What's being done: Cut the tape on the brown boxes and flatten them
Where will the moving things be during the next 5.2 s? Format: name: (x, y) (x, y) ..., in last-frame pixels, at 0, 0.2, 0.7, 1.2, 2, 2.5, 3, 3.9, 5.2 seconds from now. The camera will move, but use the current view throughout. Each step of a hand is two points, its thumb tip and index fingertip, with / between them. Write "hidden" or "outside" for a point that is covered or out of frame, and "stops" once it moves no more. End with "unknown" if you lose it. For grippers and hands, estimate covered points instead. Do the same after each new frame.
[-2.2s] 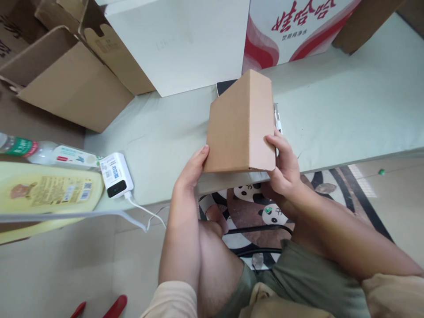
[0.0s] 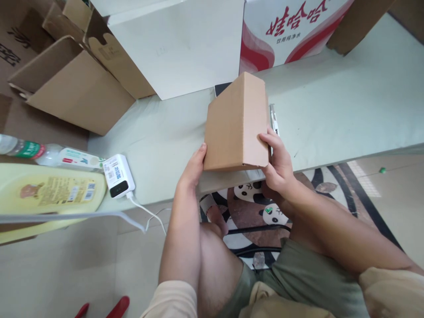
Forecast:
small brown cardboard box: (237, 125) (238, 125) (238, 124) (238, 125) (238, 124) (239, 125) (234, 123) (219, 117) (217, 121)
left hand: (207, 141)/(217, 144) (206, 141)/(217, 144) (207, 141)/(218, 143) (207, 141)/(218, 144) (207, 141)/(218, 143) (210, 141)/(222, 146) (202, 141)/(202, 128) (196, 142)/(191, 132) (189, 142)/(191, 143)
right hand: (259, 165)/(260, 136) (259, 166)/(262, 136) (261, 166)/(261, 136) (261, 166)/(261, 136) (261, 166)/(263, 137) (262, 167)/(258, 136) (251, 161)/(242, 140) (246, 163)/(241, 139) (240, 162)/(242, 133)

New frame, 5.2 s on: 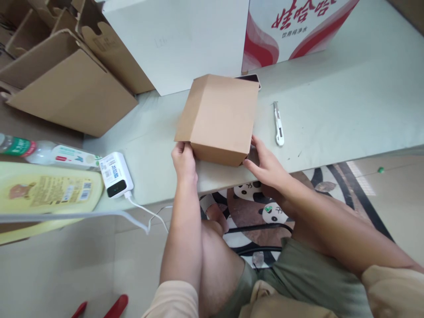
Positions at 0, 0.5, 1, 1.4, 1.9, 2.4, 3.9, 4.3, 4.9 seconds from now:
right hand: (243, 161)/(245, 131) (247, 158)/(248, 128) (246, 155)/(246, 130) stops

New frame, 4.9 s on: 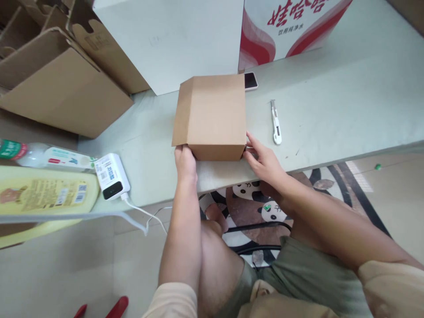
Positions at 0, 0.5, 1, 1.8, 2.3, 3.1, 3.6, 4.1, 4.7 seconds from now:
small brown cardboard box: (213, 116) (213, 116) (212, 116) (219, 116) (225, 110) (231, 109) (231, 111) (227, 110) (227, 111)
right hand: (245, 153)/(242, 130) (246, 152)/(241, 129) (245, 152)/(241, 135) (248, 154)/(246, 135) (247, 161)/(245, 139) (252, 158)/(245, 145) (253, 156)/(249, 149) (258, 152)/(254, 142) (256, 146)/(253, 140)

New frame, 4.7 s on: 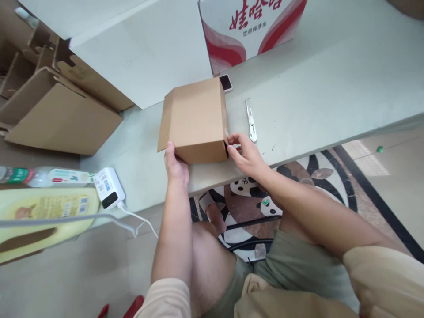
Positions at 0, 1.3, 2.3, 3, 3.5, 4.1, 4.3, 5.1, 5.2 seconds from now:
small brown cardboard box: (195, 120) (185, 121) (184, 123) (187, 122) (189, 123) (195, 130) (193, 128) (198, 123) (201, 123)
white utility knife: (250, 121) (243, 132) (231, 148) (235, 157) (236, 167) (266, 134) (261, 133) (259, 144) (259, 144)
left hand: (167, 140)/(174, 134) (155, 147)/(161, 136) (165, 145)/(166, 139) (169, 146)/(167, 139) (166, 145)/(168, 138) (155, 148)/(171, 133) (152, 149)/(174, 141) (153, 149)/(171, 138) (157, 149)/(173, 138)
right hand: (228, 148)/(226, 142) (251, 138)/(248, 135) (233, 158)/(218, 144) (237, 165)/(224, 156) (239, 173)/(225, 162) (264, 142)/(254, 127) (259, 145)/(250, 126) (225, 170)/(221, 140) (226, 169)/(222, 142)

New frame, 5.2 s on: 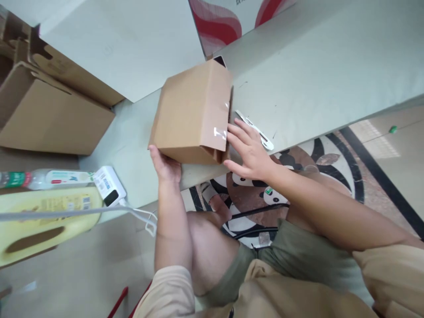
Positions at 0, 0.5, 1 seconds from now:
small brown cardboard box: (192, 113) (201, 112) (212, 101)
left hand: (148, 145)/(166, 132) (170, 148)/(180, 137) (183, 144)/(172, 138)
right hand: (222, 162)/(217, 133) (221, 154)/(223, 137) (227, 144)/(232, 129)

